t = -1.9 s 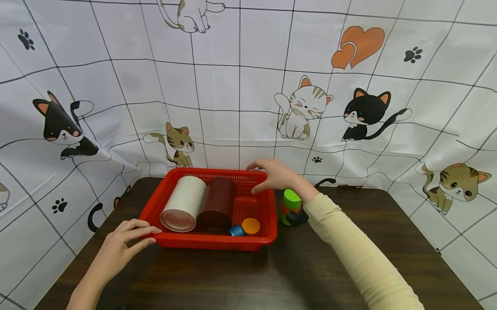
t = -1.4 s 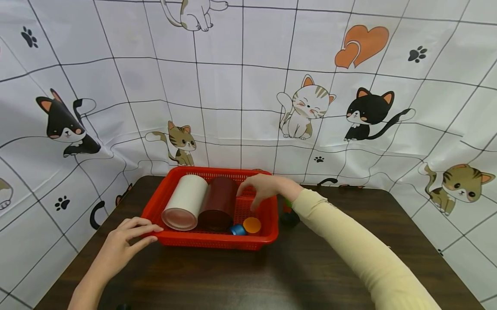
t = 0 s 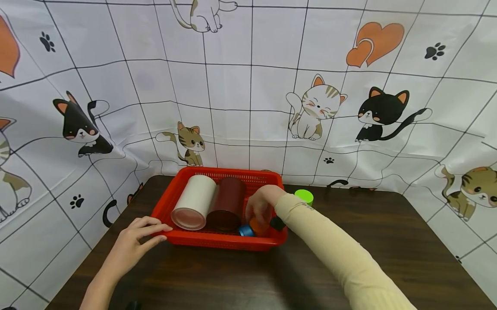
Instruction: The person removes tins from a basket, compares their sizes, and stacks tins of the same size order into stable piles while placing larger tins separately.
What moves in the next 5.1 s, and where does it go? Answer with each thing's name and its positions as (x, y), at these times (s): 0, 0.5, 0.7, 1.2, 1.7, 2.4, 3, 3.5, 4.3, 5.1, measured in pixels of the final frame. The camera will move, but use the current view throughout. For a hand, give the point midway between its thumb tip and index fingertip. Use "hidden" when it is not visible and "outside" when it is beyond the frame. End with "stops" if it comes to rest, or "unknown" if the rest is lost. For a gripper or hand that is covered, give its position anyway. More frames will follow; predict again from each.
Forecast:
small orange tin: (257, 225) (254, 220) (254, 219) (254, 215) (257, 201) (275, 182) (297, 181) (304, 185) (306, 188) (307, 189)
right hand: (252, 224) (250, 219) (249, 220) (250, 216) (253, 200) (268, 182) (289, 180) (297, 183) (301, 186) (302, 188)

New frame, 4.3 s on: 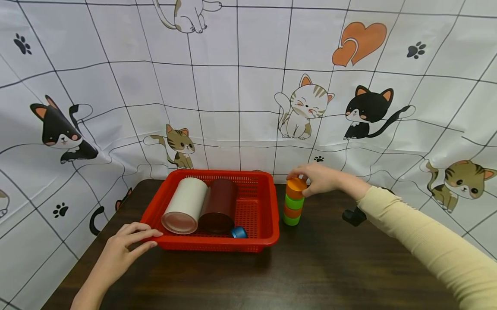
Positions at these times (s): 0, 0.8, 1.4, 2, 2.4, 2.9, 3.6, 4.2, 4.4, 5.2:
right hand: (291, 186) (293, 187) (293, 188) (292, 187) (292, 187) (284, 183) (252, 197) (235, 216) (234, 223) (232, 234)

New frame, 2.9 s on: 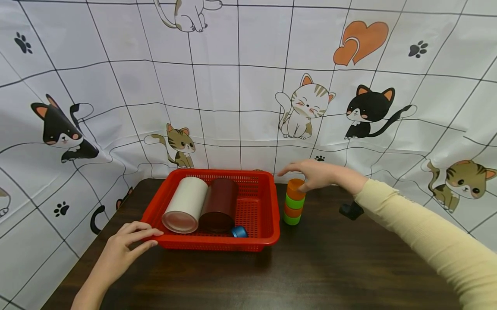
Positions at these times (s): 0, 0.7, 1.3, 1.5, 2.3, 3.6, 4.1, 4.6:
small blue tin: (239, 232) (239, 232) (239, 232) (239, 232) (239, 232) (243, 223) (248, 208) (253, 194)
right hand: (285, 182) (253, 197) (235, 215) (235, 222) (233, 234) (238, 225) (244, 207) (250, 192)

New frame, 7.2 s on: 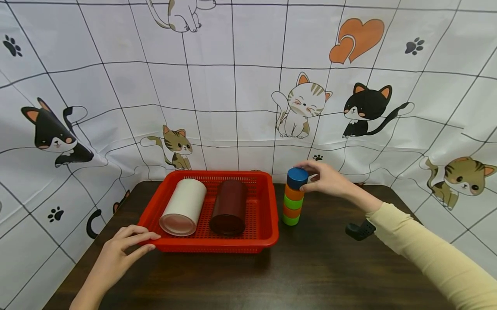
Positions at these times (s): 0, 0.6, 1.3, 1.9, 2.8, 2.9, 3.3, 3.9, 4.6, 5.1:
large maroon tin: (229, 208) (229, 208) (229, 208) (229, 208) (229, 208) (229, 208) (229, 208) (229, 208) (215, 214) (215, 214)
right hand: (294, 177) (292, 177) (293, 177) (292, 169) (244, 179) (240, 186) (227, 212) (226, 220) (218, 224) (217, 224)

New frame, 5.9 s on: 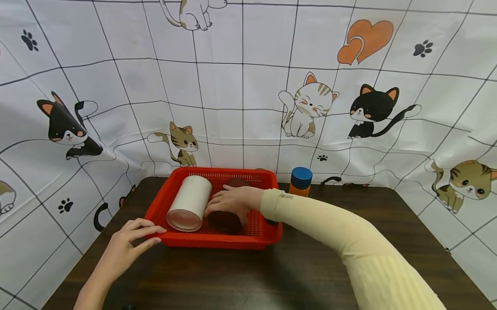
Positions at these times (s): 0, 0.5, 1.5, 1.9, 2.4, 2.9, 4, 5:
large maroon tin: (229, 208) (227, 207) (232, 191) (232, 187) (236, 172) (249, 151) (340, 146) (345, 193)
right hand: (222, 221) (217, 216) (221, 187) (225, 178) (235, 161) (248, 137) (342, 130) (349, 181)

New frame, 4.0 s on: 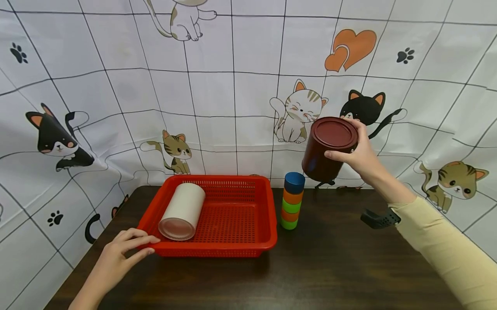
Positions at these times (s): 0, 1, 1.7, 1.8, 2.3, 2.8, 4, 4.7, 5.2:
large maroon tin: (328, 150) (337, 196) (333, 210) (333, 210) (332, 212) (330, 213) (324, 209) stops
right hand: (331, 134) (340, 184) (336, 197) (336, 198) (336, 201) (337, 202) (340, 186) (292, 141) (243, 140)

